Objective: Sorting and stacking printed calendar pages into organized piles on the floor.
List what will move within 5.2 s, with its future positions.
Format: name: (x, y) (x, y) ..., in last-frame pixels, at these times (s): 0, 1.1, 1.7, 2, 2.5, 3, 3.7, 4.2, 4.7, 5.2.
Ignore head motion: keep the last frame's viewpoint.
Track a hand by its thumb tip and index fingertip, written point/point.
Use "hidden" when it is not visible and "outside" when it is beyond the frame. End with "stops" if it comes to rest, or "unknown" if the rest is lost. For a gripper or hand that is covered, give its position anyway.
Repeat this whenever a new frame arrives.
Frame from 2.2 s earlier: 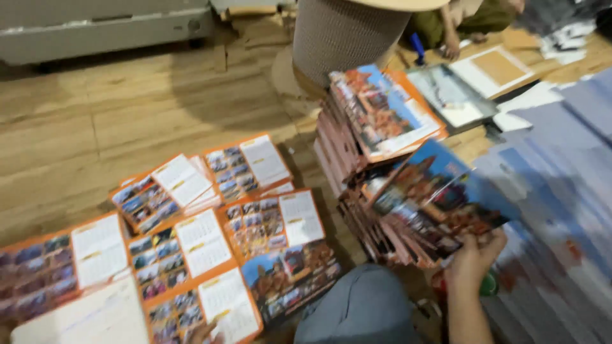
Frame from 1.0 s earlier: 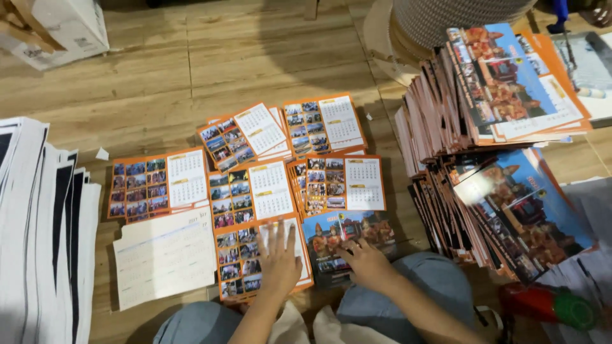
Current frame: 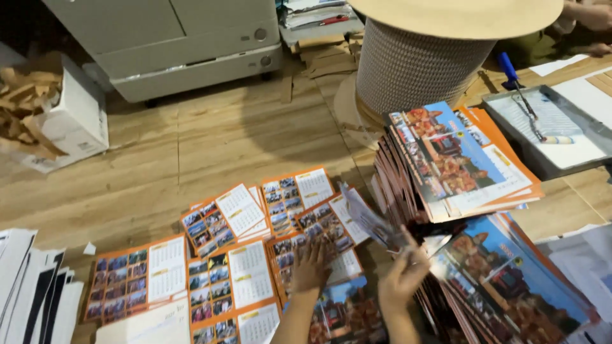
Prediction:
calendar page set with blue cover: (373, 222) (333, 251) (345, 230) (355, 241) (351, 235) (322, 288) (268, 335) (267, 343) (354, 286) (351, 285)
left hand: (331, 269)/(324, 242) (275, 231)/(278, 217) (288, 228)/(290, 227) (290, 225)/(294, 224) (276, 259)/(273, 257) outside/(248, 330) outside outside (209, 327)/(211, 301) (203, 329)/(219, 311)
right hand: (405, 254)/(408, 252) (345, 259)/(347, 241) (358, 247)/(360, 235) (363, 245)/(366, 239) (354, 246)/(358, 232) (330, 312)/(312, 293) outside outside (336, 328)/(342, 316) (335, 324)/(347, 311)

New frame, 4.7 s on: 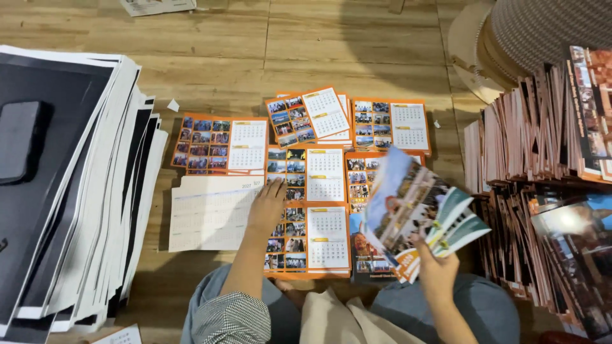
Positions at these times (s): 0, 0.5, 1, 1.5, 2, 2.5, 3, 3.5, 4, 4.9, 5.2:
calendar page set with blue cover: (418, 215) (419, 211) (321, 186) (332, 168) (373, 197) (372, 196) (373, 193) (374, 199) (376, 199) (333, 217) (332, 224)
left hand: (278, 205)/(285, 184) (273, 204)/(290, 194) (281, 208)/(284, 207) (314, 191)/(310, 173) (293, 146)/(283, 124) (285, 137)/(296, 134) (278, 168)/(277, 172) (314, 117)/(318, 109) (297, 125)/(302, 128) (307, 243)/(311, 238) (260, 172)/(250, 162)
right hand: (416, 238)/(421, 231) (419, 233)/(428, 228) (336, 197)/(323, 187) (350, 197)/(349, 176) (376, 224)/(370, 201) (380, 226)/(371, 201) (382, 229)/(371, 202) (383, 230)/(371, 205) (386, 233)/(370, 207) (335, 250)/(334, 231) (350, 250)/(335, 232)

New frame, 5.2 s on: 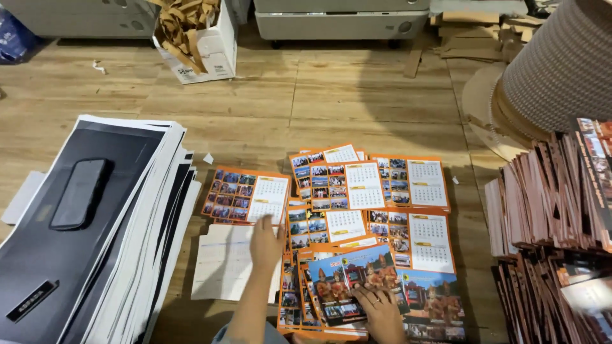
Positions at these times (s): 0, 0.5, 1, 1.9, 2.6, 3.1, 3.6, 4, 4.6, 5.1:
calendar page set with blue cover: (350, 281) (350, 278) (369, 248) (317, 310) (319, 304) (337, 287) (339, 308) (332, 313) (356, 327) (375, 317)
orange calendar page with purple photos: (246, 196) (247, 192) (273, 272) hidden hidden hidden hidden hidden hidden hidden
white planner page: (234, 262) (234, 262) (234, 262) (234, 262) (229, 256) (317, 304) hidden hidden hidden hidden
left hand: (281, 226)/(273, 216) (268, 222)/(264, 211) (309, 293)/(308, 289) (260, 308)/(264, 303) (225, 283)/(227, 271) (328, 334)/(323, 318) (295, 330)/(286, 298) (276, 292)/(268, 282) (311, 316)/(308, 302) (334, 311)/(331, 293)
right hand: (369, 310)/(353, 289) (363, 302)/(351, 286) (379, 289)/(377, 267) (338, 326)/(322, 312) (339, 322)/(328, 310) (359, 312)/(356, 290) (349, 324)/(346, 312) (349, 326)/(346, 317) (396, 311)/(413, 287) (403, 319)/(413, 297)

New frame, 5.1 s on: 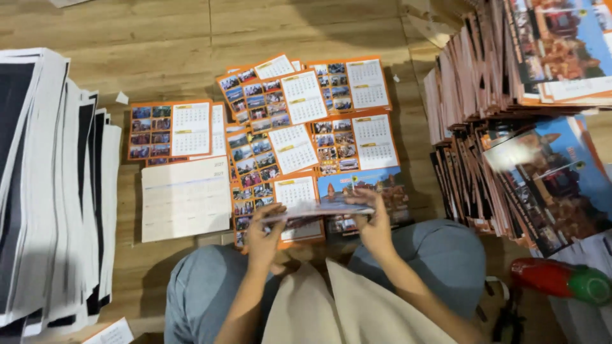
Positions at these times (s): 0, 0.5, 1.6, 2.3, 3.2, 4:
calendar page set with blue cover: (318, 211) (332, 206) (571, 195) (554, 191) (533, 174) (533, 174)
calendar page set with blue cover: (365, 196) (365, 196) (365, 196) (365, 196) (403, 111) (422, 101)
left hand: (286, 221)/(279, 204) (288, 220)/(282, 219) (334, 247)/(332, 220) (335, 241)/(338, 240) (279, 179)/(263, 165) (262, 106)/(250, 91)
right hand: (351, 212)/(358, 191) (373, 207)/(371, 197) (477, 162)/(516, 147) (478, 174)/(514, 157) (438, 143)/(437, 129) (438, 120)/(444, 123)

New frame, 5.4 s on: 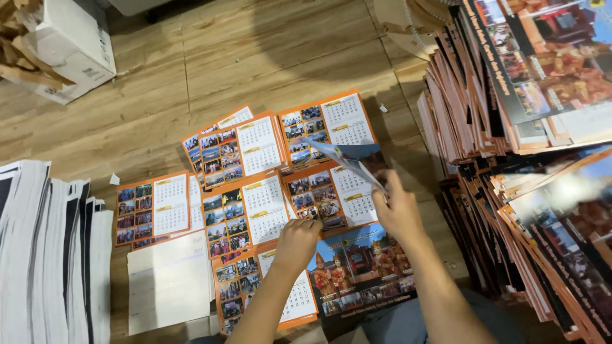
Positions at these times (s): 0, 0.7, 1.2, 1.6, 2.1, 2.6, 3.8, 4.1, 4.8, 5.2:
calendar page set with blue cover: (349, 162) (388, 151) (389, 149) (381, 152) (341, 177) (368, 175) (282, 261) (258, 269) (418, 193) (338, 213)
left hand: (313, 228)/(318, 229) (302, 161)/(297, 151) (297, 165)/(305, 158) (318, 169)/(331, 158) (335, 225)/(339, 220) (349, 316)/(357, 306) (257, 308)/(258, 294) (214, 331)/(195, 328) (227, 250)/(231, 234) (280, 295)/(283, 286)
right hand: (369, 192)/(370, 176) (393, 178)/(399, 173) (403, 171)/(412, 172) (406, 182)/(421, 165) (369, 209)/(343, 190) (382, 211)/(375, 194) (277, 316)/(270, 297) (297, 306)/(279, 291) (402, 226)/(412, 228) (347, 266)/(343, 243)

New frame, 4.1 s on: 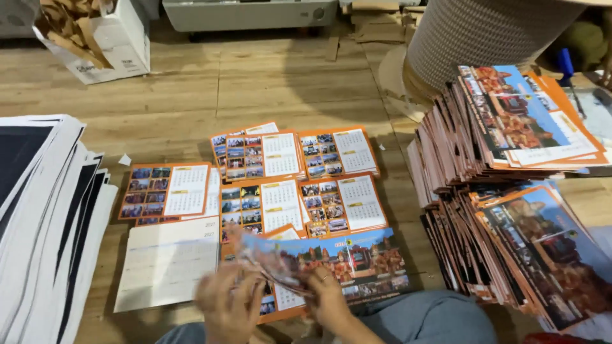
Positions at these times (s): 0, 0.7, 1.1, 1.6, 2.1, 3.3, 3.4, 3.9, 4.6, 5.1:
calendar page set with blue cover: (273, 258) (411, 211) (347, 217) (311, 252) (312, 248) (335, 226) (347, 220) (311, 243) (311, 254) (310, 250)
left hand: (257, 284)/(243, 277) (234, 244)/(241, 228) (296, 278)/(302, 270) (283, 286)/(272, 299) (262, 245)/(260, 241) (225, 179)/(223, 185) (227, 198)/(227, 201) (285, 261)/(283, 270) (196, 220)/(200, 221) (204, 223)/(192, 203)
right hand: (309, 292)/(296, 274) (405, 229)/(412, 233) (361, 255)/(362, 234) (333, 281)/(313, 258) (327, 273)/(321, 253) (341, 252)/(343, 254) (349, 252)/(352, 260) (320, 282)/(316, 261) (331, 285)/(312, 263) (327, 275)/(316, 260)

